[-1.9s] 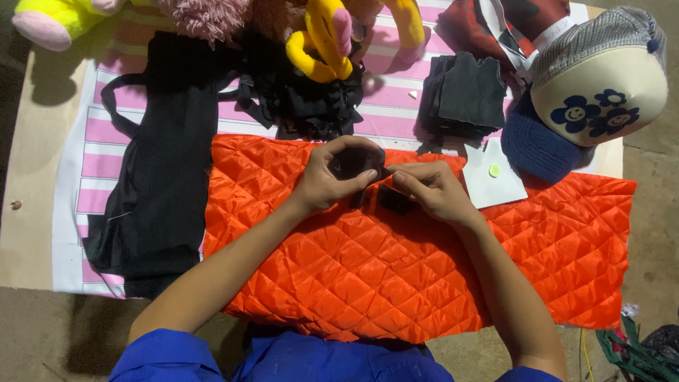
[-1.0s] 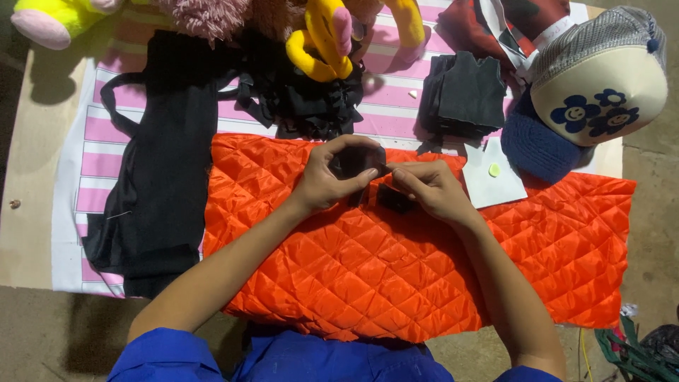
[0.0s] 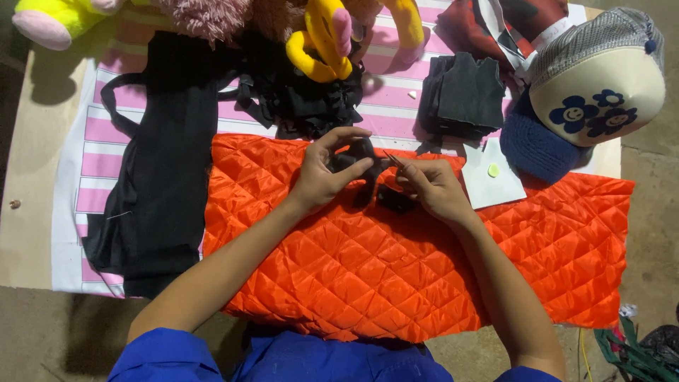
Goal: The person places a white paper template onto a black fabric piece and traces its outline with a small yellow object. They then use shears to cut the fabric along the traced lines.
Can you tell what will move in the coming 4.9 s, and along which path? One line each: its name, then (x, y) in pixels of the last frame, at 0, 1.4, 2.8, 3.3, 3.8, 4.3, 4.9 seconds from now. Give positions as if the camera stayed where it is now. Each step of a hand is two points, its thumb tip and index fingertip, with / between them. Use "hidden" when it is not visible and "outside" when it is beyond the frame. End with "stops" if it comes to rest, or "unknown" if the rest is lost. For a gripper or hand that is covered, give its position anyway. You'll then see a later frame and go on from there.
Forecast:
left hand: (375, 165)/(370, 133) (377, 170)/(375, 142) (373, 178)/(380, 153) (372, 164)/(375, 139) (376, 168)/(377, 140) stops
right hand: (405, 164)/(383, 166) (401, 169)/(382, 167) (398, 177)/(382, 179) (407, 164)/(387, 164) (397, 166)/(383, 179) (395, 174)/(381, 165) (394, 173)/(382, 163)

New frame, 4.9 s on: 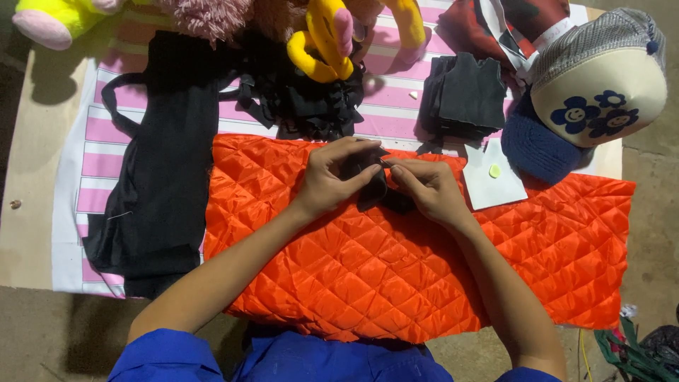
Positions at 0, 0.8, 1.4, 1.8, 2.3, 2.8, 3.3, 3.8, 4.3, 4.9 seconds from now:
small black shears: (393, 164) (393, 163) (396, 163) (395, 162) (397, 163) (397, 163) (396, 162) (397, 162) (416, 160) (419, 157)
left hand: (379, 172)/(382, 142) (382, 174)/(385, 141) (384, 180)/(386, 144) (385, 179)/(387, 142) (386, 183)/(388, 143) (385, 185)/(388, 143) (387, 186)/(389, 142) (389, 186)/(390, 141) (372, 164)/(380, 128) (386, 184)/(392, 143)
right hand: (395, 172)/(383, 162) (396, 171)/(383, 162) (396, 171)/(381, 170) (395, 171)/(382, 170) (394, 172)/(381, 173) (393, 171)/(387, 192) (392, 171)/(383, 188) (392, 171)/(386, 188) (415, 157)/(395, 154) (399, 163)/(397, 159)

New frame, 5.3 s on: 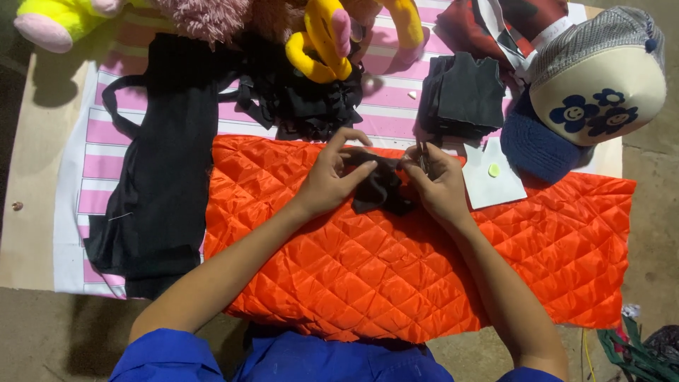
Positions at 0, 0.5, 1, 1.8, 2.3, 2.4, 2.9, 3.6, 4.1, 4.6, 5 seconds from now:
small black fabric piece: (373, 179) (370, 182) (362, 174) (360, 176) (360, 174) (360, 174) (362, 174) (362, 175) (363, 175) hidden hidden
small black shears: (425, 159) (416, 156) (395, 172) (392, 169) stops
left hand: (374, 170)/(372, 145) (374, 167)/(388, 162) (371, 160)/(371, 142) stops
right hand: (401, 163)/(402, 160) (397, 166)/(397, 162) (407, 167)/(382, 173) (398, 169)/(391, 195) (400, 169)/(384, 182) (400, 169)/(383, 182) (398, 171)/(381, 178) (392, 169)/(393, 198) stops

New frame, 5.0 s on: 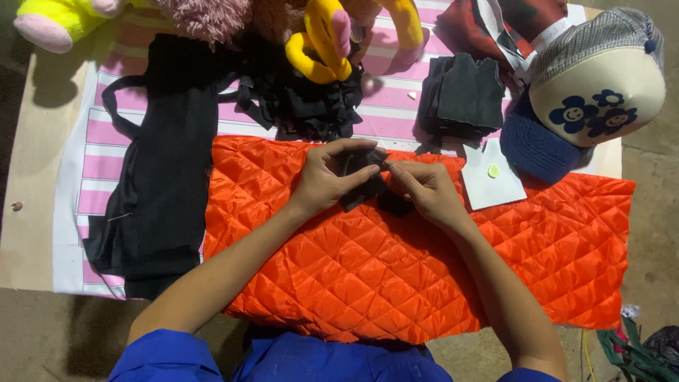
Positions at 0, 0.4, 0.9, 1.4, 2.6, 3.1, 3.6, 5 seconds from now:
small black fabric piece: hidden hidden (364, 177) (363, 177) (361, 175) (366, 182) (370, 176) (354, 167)
small black shears: (394, 168) (394, 168) (394, 167) (393, 168) (393, 166) (406, 162) (409, 157) (392, 167)
right hand: (389, 169)/(397, 202) (388, 169)/(396, 202) (387, 167)/(394, 201) (386, 168)/(393, 200) (389, 166)/(381, 187) (385, 173)/(388, 157) (393, 167)/(391, 159) (400, 163)/(404, 196)

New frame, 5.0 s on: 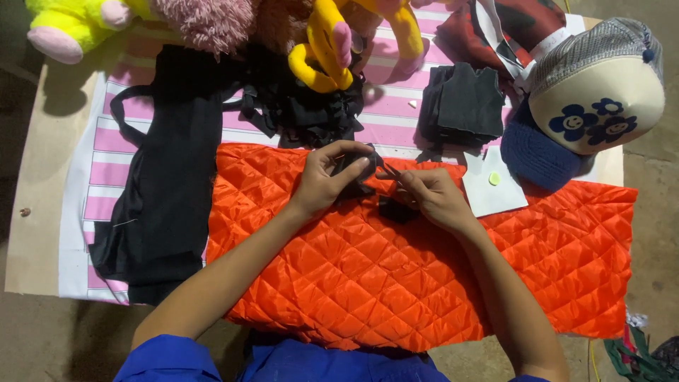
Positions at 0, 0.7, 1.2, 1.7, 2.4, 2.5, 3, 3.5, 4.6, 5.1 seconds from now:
small black fabric piece: (355, 173) (362, 178) (362, 178) (361, 177) (363, 178) (363, 178) (363, 178) (360, 176) (371, 177) (380, 183)
small black shears: (394, 173) (393, 181) (393, 183) (392, 183) (393, 185) (393, 185) (392, 183) (396, 173) (412, 165) (416, 167)
left hand: (370, 166)/(372, 150) (374, 182)/(379, 162) (373, 185)/(381, 165) (374, 185)/(381, 164) (376, 188)/(384, 165) (375, 187)/(384, 165) (375, 189)/(383, 165) (367, 170)/(378, 147) (377, 183)/(384, 150) (380, 184)/(389, 157)
right hand: (401, 169)/(406, 201) (393, 180)/(405, 215) (389, 184)/(400, 219) (389, 183)/(388, 212) (394, 187)/(382, 198) (394, 187)/(382, 197) (392, 185)/(381, 200) (399, 172)/(390, 193) (392, 178)/(395, 179) (395, 183)/(399, 178)

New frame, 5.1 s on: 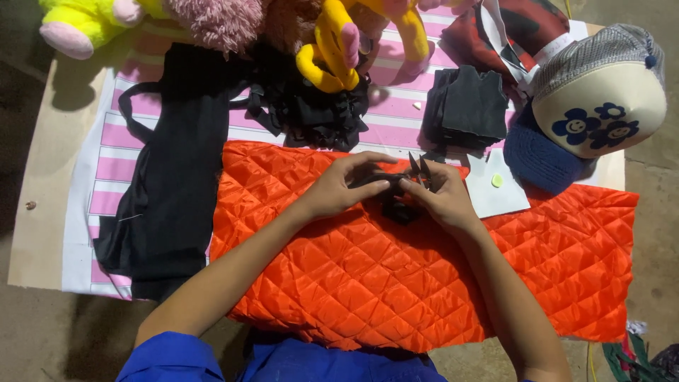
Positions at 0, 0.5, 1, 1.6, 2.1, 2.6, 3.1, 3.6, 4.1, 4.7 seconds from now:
small black fabric piece: (384, 185) (390, 186) (387, 184) (370, 170) (369, 173) stops
small black shears: (420, 170) (424, 169) (424, 167) (418, 164) (399, 179) stops
left hand: (384, 186)/(393, 159) (387, 188)/(395, 160) (376, 183)/(397, 178) (376, 172)/(379, 152) (380, 177)/(380, 151) (376, 181)/(381, 156) (374, 182)/(384, 157) (372, 181)/(385, 158) (371, 182)/(383, 157) (375, 174)/(382, 151)
right hand: (399, 186)/(402, 181) (403, 182)/(404, 179) (402, 181)/(398, 169) (423, 161)/(399, 164) (405, 179)/(394, 199) (398, 181)/(404, 210) (396, 183)/(387, 199) (395, 184)/(382, 192) (394, 181)/(389, 203) (395, 177)/(400, 208)

